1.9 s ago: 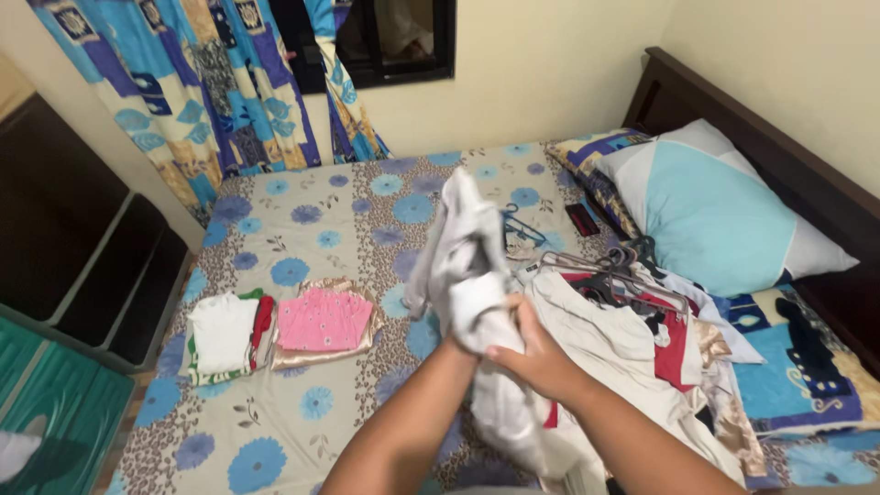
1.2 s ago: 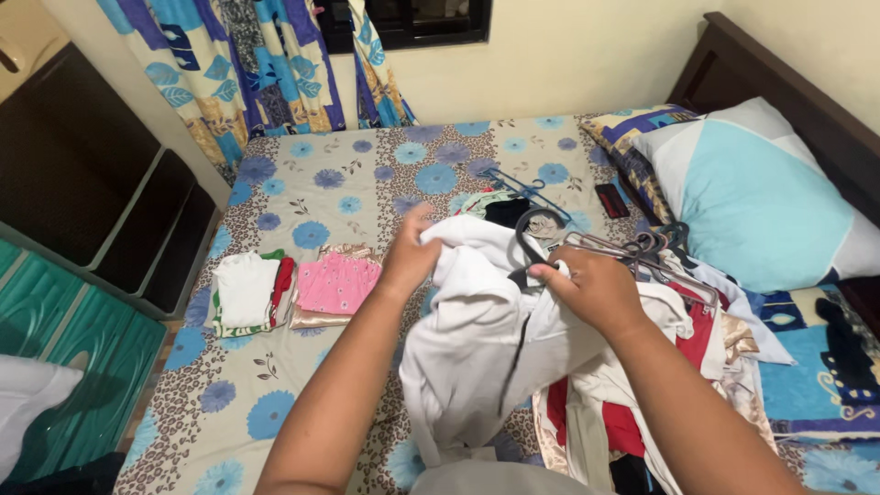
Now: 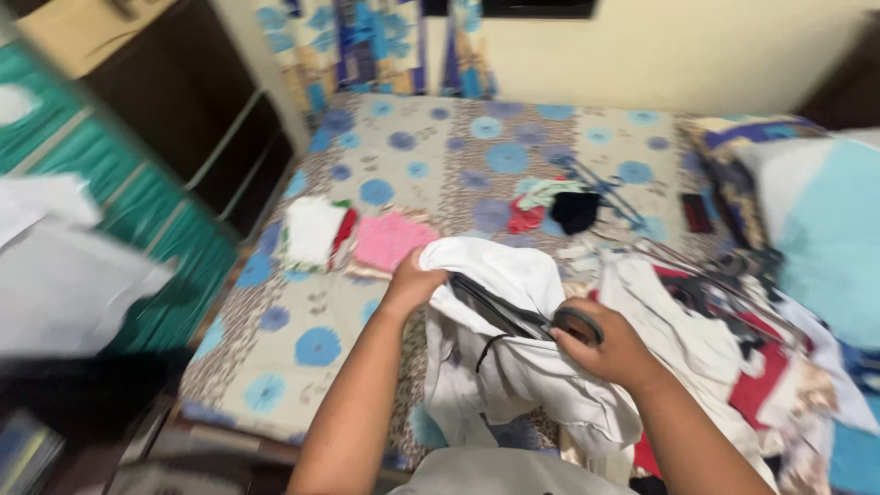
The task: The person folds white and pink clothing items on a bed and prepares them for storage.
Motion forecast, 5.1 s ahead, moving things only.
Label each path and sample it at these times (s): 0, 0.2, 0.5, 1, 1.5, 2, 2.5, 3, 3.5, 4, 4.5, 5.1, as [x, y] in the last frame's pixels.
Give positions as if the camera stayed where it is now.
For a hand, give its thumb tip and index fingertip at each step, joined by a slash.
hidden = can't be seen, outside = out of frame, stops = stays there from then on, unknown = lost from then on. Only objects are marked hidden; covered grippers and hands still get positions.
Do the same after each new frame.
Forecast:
white hoodie with black drawstring: [509, 344] [487, 329] [479, 349] [440, 321] [440, 321] [440, 321] [440, 321] [440, 321] [449, 377] [472, 320] [480, 268] [430, 334]
black plastic hanger: [523, 316] [488, 308] [447, 226] [361, 277] [266, 407] outside outside hidden hidden hidden hidden hidden
left hand: [444, 268]/[444, 251] [398, 271]/[396, 268] [430, 292]/[406, 268] [342, 343]/[356, 343] outside outside outside [314, 445]/[315, 434] [342, 443]/[344, 437] [390, 416]/[370, 378] [376, 269]/[414, 265] [383, 240]/[405, 253]
right hand: [557, 336]/[561, 325] [528, 327]/[523, 314] [487, 241]/[492, 239] [376, 271]/[379, 247] [289, 410]/[291, 407] outside [279, 449]/[283, 444] [380, 429]/[384, 424] [466, 391]/[491, 350] [516, 266]/[523, 260] [590, 228]/[582, 224] [465, 333]/[458, 334]

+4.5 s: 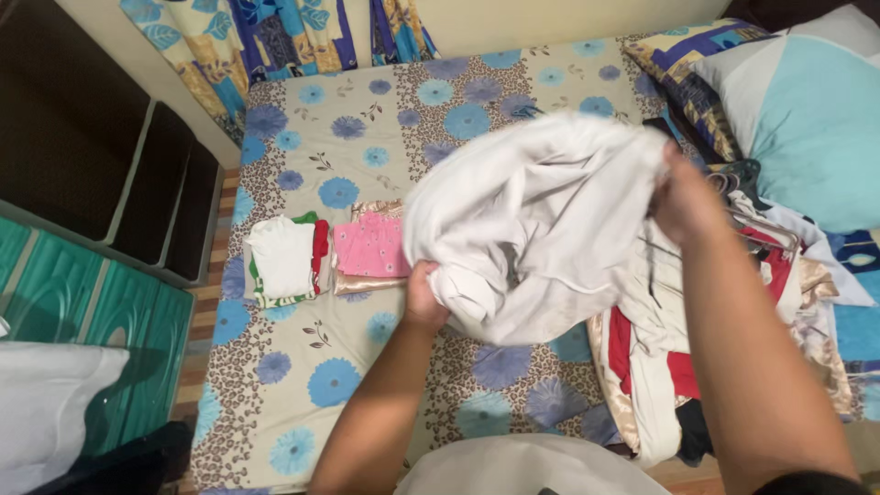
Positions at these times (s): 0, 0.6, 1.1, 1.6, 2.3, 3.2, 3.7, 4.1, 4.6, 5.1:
white hoodie with black drawstring: [529, 227] [495, 309] [506, 335] [526, 343] [516, 327] [538, 313] [489, 308] [517, 321] [542, 286] [543, 315]
left hand: [438, 260]/[470, 244] [430, 227]/[448, 234] [510, 295]/[512, 303] [477, 280]/[481, 276] [495, 294]/[501, 286] [494, 321]/[505, 303] [481, 243]/[505, 248] [512, 321]/[483, 281] [503, 300]/[485, 261] [478, 268]/[497, 267]
right hand: [660, 153]/[638, 152] [554, 297]/[540, 301] [539, 317]/[543, 303] [561, 289]/[554, 281] [551, 316]/[544, 284] [606, 235]/[594, 228] [515, 321]/[512, 320] [548, 278]/[547, 286] [610, 249]/[612, 275] [668, 255]/[671, 283]

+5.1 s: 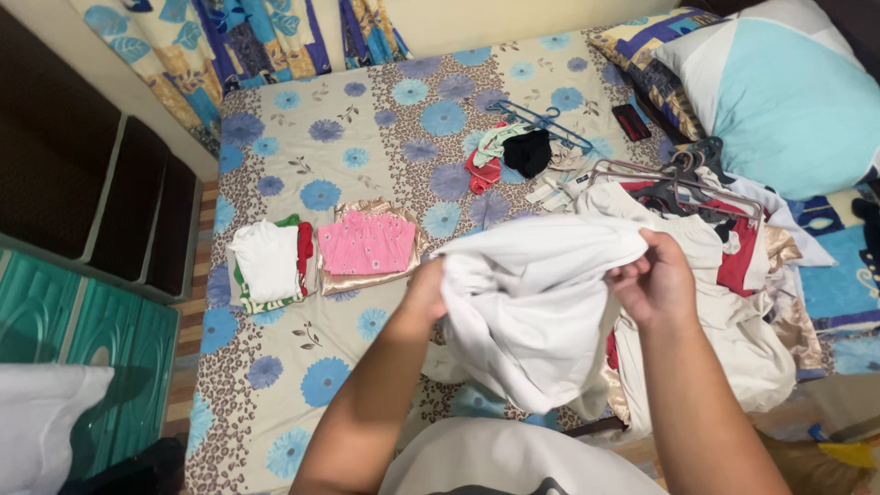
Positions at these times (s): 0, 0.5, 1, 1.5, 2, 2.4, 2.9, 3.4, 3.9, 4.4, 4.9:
white hoodie with black drawstring: [529, 302] [514, 288] [509, 300] [478, 305] [555, 286] [544, 298] [497, 280] [516, 298] [518, 318] [534, 314] [537, 310]
left hand: [462, 259]/[481, 258] [506, 298]/[498, 256] [458, 235]/[494, 242] [415, 229]/[390, 220] [501, 314]/[487, 274] [509, 272]/[523, 276] [451, 237]/[491, 238] [409, 240]/[405, 242] [497, 264]/[521, 268] [507, 285]/[525, 279] [496, 270]/[513, 262]
right hand: [645, 234]/[649, 261] [570, 251]/[575, 267] [505, 309]/[498, 299] [524, 283]/[518, 273] [602, 199]/[572, 196] [597, 223]/[609, 205] [503, 336]/[508, 316] [630, 233]/[590, 232] [589, 262]/[524, 266] [587, 268]/[547, 251] [607, 265]/[566, 251]

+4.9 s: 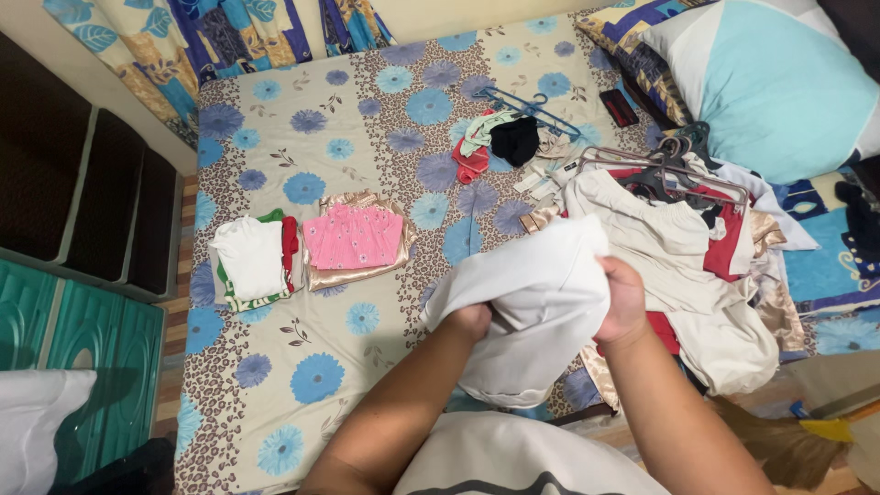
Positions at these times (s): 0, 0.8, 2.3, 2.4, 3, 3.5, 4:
white hoodie with black drawstring: [529, 305] [503, 296] [510, 328] [508, 327] [511, 315] [509, 328] [515, 314]
left hand: [487, 265]/[505, 257] [379, 209]/[386, 224] [535, 305]/[531, 312] [528, 304]/[528, 309] [507, 281]/[513, 277] [527, 276]/[534, 272] [513, 318]/[505, 269]
right hand: [599, 259]/[557, 245] [602, 275]/[588, 275] [550, 258]/[538, 248] [540, 262]/[530, 256] [557, 262]/[566, 261] [520, 303]/[507, 290] [534, 291]/[524, 279]

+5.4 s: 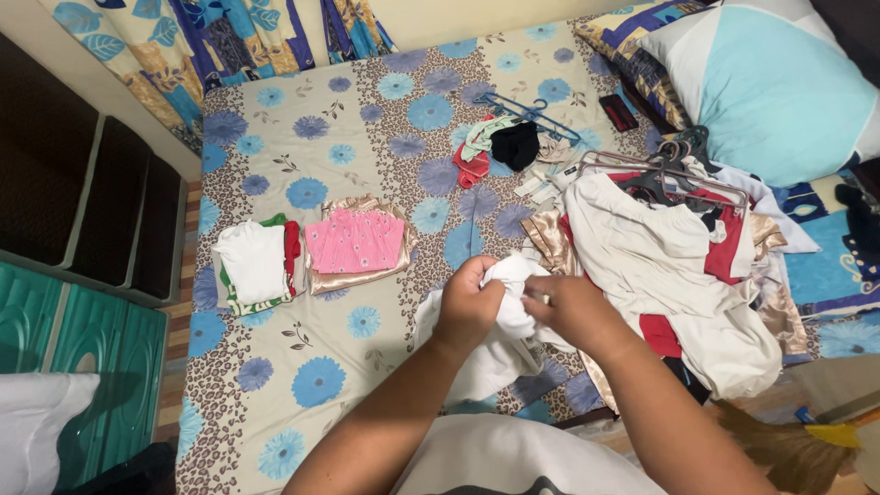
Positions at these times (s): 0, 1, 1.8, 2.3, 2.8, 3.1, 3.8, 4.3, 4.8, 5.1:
left hand: [502, 280]/[508, 268] [519, 320]/[501, 316] [466, 273]/[453, 280] [497, 293]/[509, 293] [516, 320]/[510, 311] [514, 316]/[520, 311] [496, 275]/[494, 269] [500, 302]/[508, 288] [482, 272]/[485, 271] [455, 246]/[457, 244]
right hand: [522, 304]/[518, 290] [521, 284]/[516, 295] [547, 285]/[537, 284] [542, 282]/[531, 279] [531, 283]/[522, 283] [531, 283]/[523, 290] [509, 314]/[511, 266] [521, 311]/[514, 265] [526, 305]/[520, 269] [533, 302]/[524, 295]

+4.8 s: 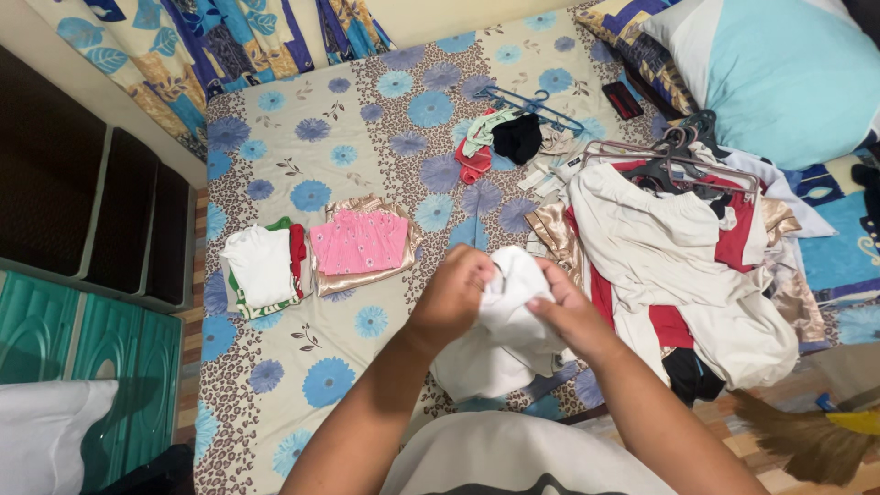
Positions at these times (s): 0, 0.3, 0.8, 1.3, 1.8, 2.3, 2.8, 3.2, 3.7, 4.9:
white hoodie with black drawstring: [502, 327] [497, 318] [497, 334] [495, 319] [484, 314] [496, 339] [477, 319] [447, 293] [448, 287] [489, 324]
left hand: [481, 269]/[484, 268] [453, 244]/[455, 242] [493, 299]/[499, 287] [447, 268]/[445, 265] [382, 241]/[379, 251] [514, 304]/[509, 258] [450, 279]/[458, 264] [333, 257]/[327, 248] [442, 265]/[444, 251] [471, 286]/[475, 294]
right hand: [528, 300]/[522, 264] [536, 297]/[528, 290] [526, 311]/[515, 305] [539, 298]/[538, 285] [582, 309]/[583, 295] [523, 291]/[518, 274] [538, 325]/[541, 293] [523, 253]/[517, 256] [486, 249]/[481, 234] [526, 266]/[529, 256]

